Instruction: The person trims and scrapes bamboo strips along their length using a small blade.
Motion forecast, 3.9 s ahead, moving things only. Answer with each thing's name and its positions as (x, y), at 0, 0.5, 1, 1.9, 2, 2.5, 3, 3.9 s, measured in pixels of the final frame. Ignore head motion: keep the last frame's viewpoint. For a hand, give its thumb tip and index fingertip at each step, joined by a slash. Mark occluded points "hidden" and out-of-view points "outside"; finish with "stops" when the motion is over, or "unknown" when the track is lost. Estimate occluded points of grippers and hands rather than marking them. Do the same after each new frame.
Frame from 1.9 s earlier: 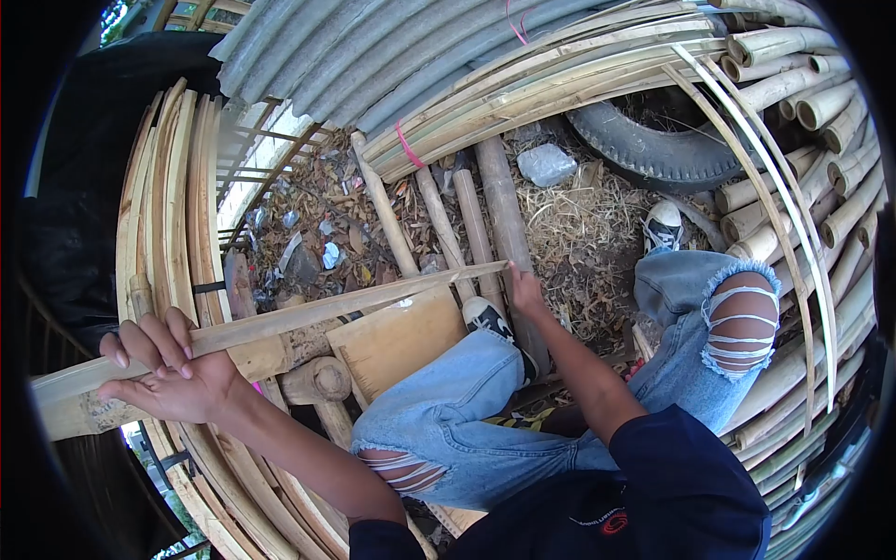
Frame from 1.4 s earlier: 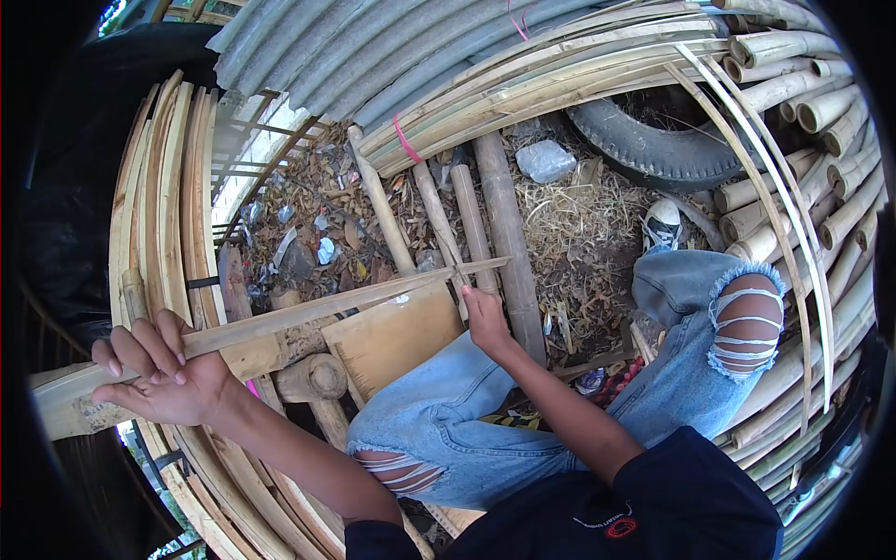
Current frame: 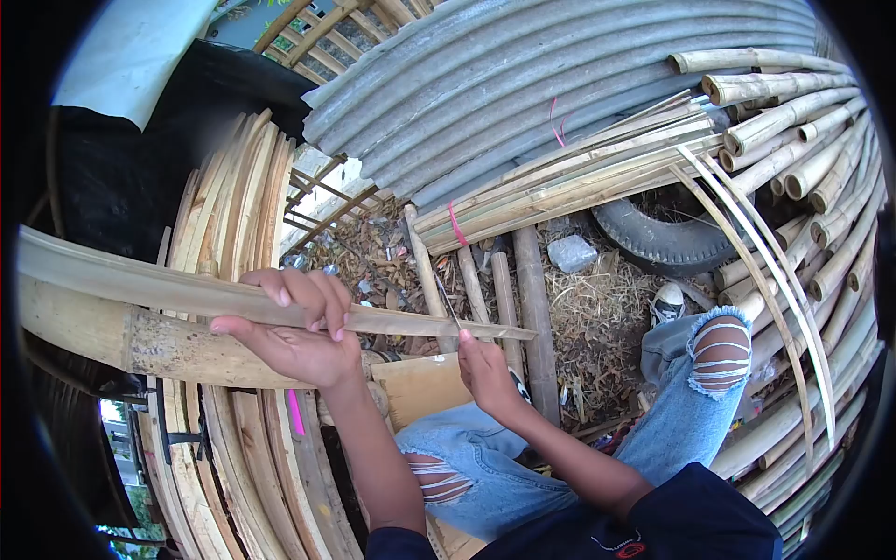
long flat bamboo strip: (231, 298) (228, 242) (243, 224) (272, 178) (267, 180) (272, 193) (281, 193) (258, 218)
small knife with pink handle: (455, 321) (449, 304) (474, 317) (477, 309) (487, 318) (524, 334) (525, 343) (473, 327)
left hand: (207, 338)/(279, 305) (225, 316)/(326, 273) (231, 290)/(335, 256) (263, 228)/(354, 220) (256, 239)/(348, 219) (261, 265)/(363, 228) (265, 265)/(370, 228) (249, 278)/(341, 238)
right hand: (464, 336)/(470, 371) (464, 321)/(470, 368) (483, 330)/(485, 351) (474, 327)/(492, 332) (483, 337)/(498, 344) (518, 351)/(529, 350) (519, 359)/(528, 357) (467, 341)/(481, 341)

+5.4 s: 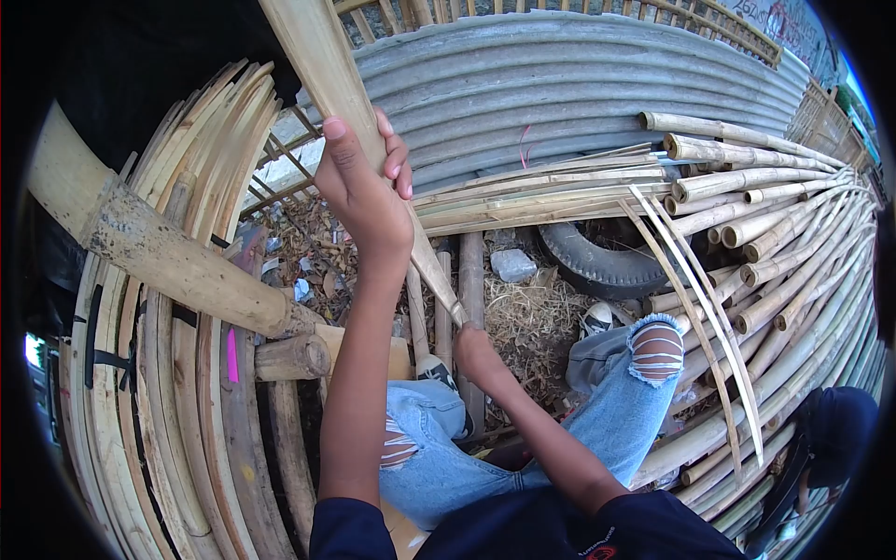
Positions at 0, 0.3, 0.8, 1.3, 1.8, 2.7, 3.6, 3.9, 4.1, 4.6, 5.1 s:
long flat bamboo strip: (357, 119) (369, 123) (347, 121) (335, 110) (328, 115) (342, 119) (387, 128) (373, 127) (374, 129) (383, 129) (382, 128)
small knife with pink handle: (461, 319) (445, 273) (447, 294) (451, 294) (441, 285) (443, 287) (474, 329) (475, 295) (461, 321) (468, 310) (480, 337)
left hand: (318, 123)/(391, 131) (333, 124)/(407, 138) (310, 134)/(382, 138) (302, 125)/(374, 134) (292, 131)/(364, 136) (303, 134)/(381, 136) (344, 126)/(418, 140) (323, 129)/(400, 136) (326, 134)/(403, 139) (329, 127)/(406, 136) (335, 128)/(412, 139)
right hand: (460, 333)/(465, 334) (439, 299)/(449, 303) (445, 308)/(453, 314) (452, 306)/(459, 311) (440, 306)/(448, 310) (443, 310)/(452, 312) (475, 341)/(478, 352) (474, 313)/(475, 322) (460, 329)/(464, 333) (466, 322)/(468, 325) (479, 338)/(481, 347)

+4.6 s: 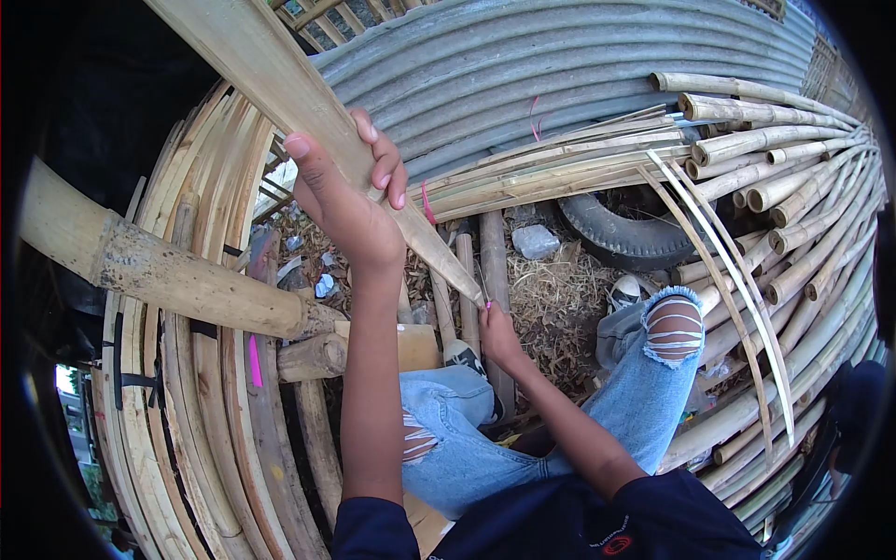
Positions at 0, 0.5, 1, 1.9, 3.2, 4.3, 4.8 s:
long flat bamboo strip: (333, 134) (332, 133) (332, 150) (324, 154) hidden (318, 139) (282, 163)
small knife with pink handle: (486, 295) (502, 321) (483, 300) (472, 296) (472, 297) (486, 306) (470, 302)
left hand: (269, 148)/(367, 134) (274, 148)/(374, 136) (263, 153)/(352, 143) (261, 161)/(349, 149) unknown
right hand: (484, 308)/(487, 310) (501, 322)/(503, 330) (484, 315)/(487, 319) (474, 308)/(476, 313) (474, 307)/(479, 312) (487, 315)/(491, 320) (472, 315)/(476, 319)

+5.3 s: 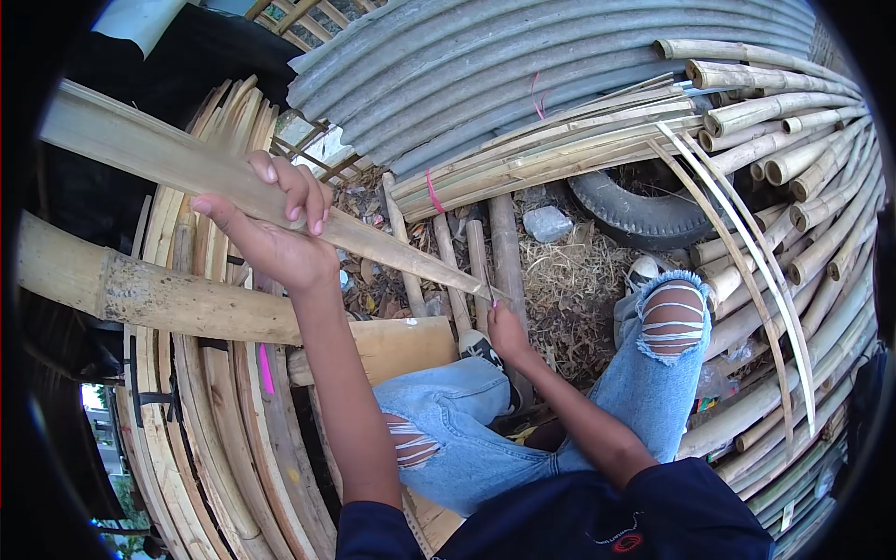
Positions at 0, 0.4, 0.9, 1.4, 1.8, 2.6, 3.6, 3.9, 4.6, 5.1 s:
long flat bamboo strip: (238, 185) (241, 192) (242, 198) (245, 195) (244, 201) (264, 195) (267, 196) (265, 190) stops
small knife with pink handle: (491, 295) (479, 293) (491, 297) (480, 291) (475, 285) (480, 297) (474, 292) (488, 296) (479, 294) (492, 298)

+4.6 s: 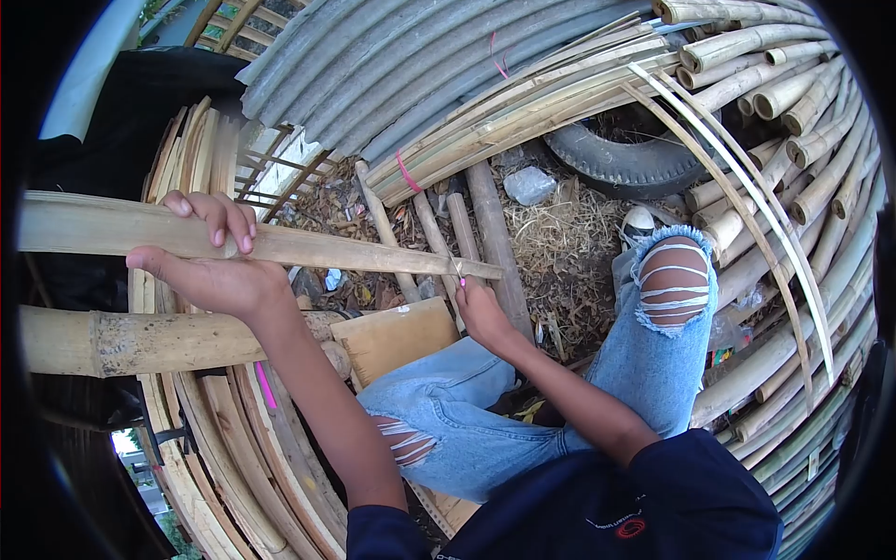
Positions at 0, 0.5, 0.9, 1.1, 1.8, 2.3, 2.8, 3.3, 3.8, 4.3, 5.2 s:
long flat bamboo strip: (182, 234) (182, 236) (178, 234) (174, 235) (178, 242) (183, 239) (177, 239) (179, 237) (179, 239) (187, 235) (306, 253)
small knife with pink handle: (459, 274) (475, 276) (457, 278) (472, 275) (464, 275) (453, 279) (469, 273) (460, 277) (485, 277) (475, 273) (452, 272)
left hand: (121, 271)/(189, 205) (117, 271)/(184, 201) (124, 270)/(187, 209) (122, 265)/(186, 205) (128, 279)/(193, 214) (122, 276)/(195, 208) (119, 271)/(186, 204) (123, 274)/(192, 205) (120, 276)/(189, 207) (118, 273)/(194, 199) (129, 307)/(207, 254)
right hand: (464, 288)/(468, 293) (479, 285)/(486, 291) (468, 296)/(473, 300) (476, 284)/(480, 289) (469, 288)/(473, 293) (457, 285)/(463, 298) (471, 279)/(474, 292) (468, 280)/(469, 299) (484, 280)/(487, 301) (480, 277)/(483, 299) (457, 279)/(457, 321)

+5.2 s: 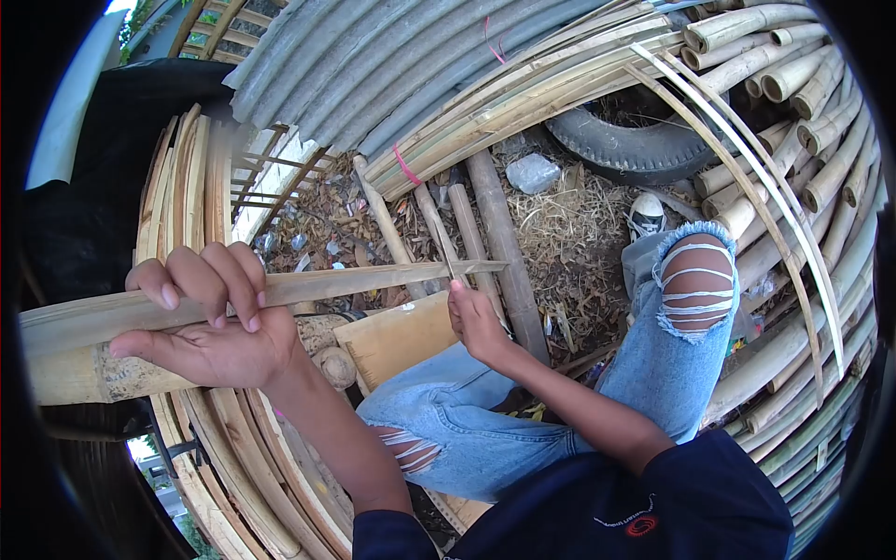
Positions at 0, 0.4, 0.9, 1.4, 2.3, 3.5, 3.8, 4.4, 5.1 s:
long flat bamboo strip: (280, 288) (298, 295) (294, 302) (303, 305) (303, 290) (146, 258) (225, 321) (269, 321) (269, 293)
small knife with pink handle: (452, 274) (450, 274) (466, 276) (490, 278) (442, 276) (476, 250) (459, 278) (420, 224) (375, 238)
left hand: (112, 365)/(178, 303) (116, 370)/(183, 325) (116, 363)/(176, 343) (110, 367)/(175, 349) (110, 360)/(182, 320) (142, 255)/(133, 235) (115, 288)/(119, 256) (94, 273)/(129, 198) (109, 197)/(193, 161)
right hand: (458, 282)/(460, 324) (461, 288)/(460, 322) (472, 283)/(476, 314) (491, 276)/(495, 307) (444, 289)/(449, 305) (499, 267)/(520, 283) (464, 288)/(484, 265) (421, 238)/(447, 225) (378, 253)/(432, 228)

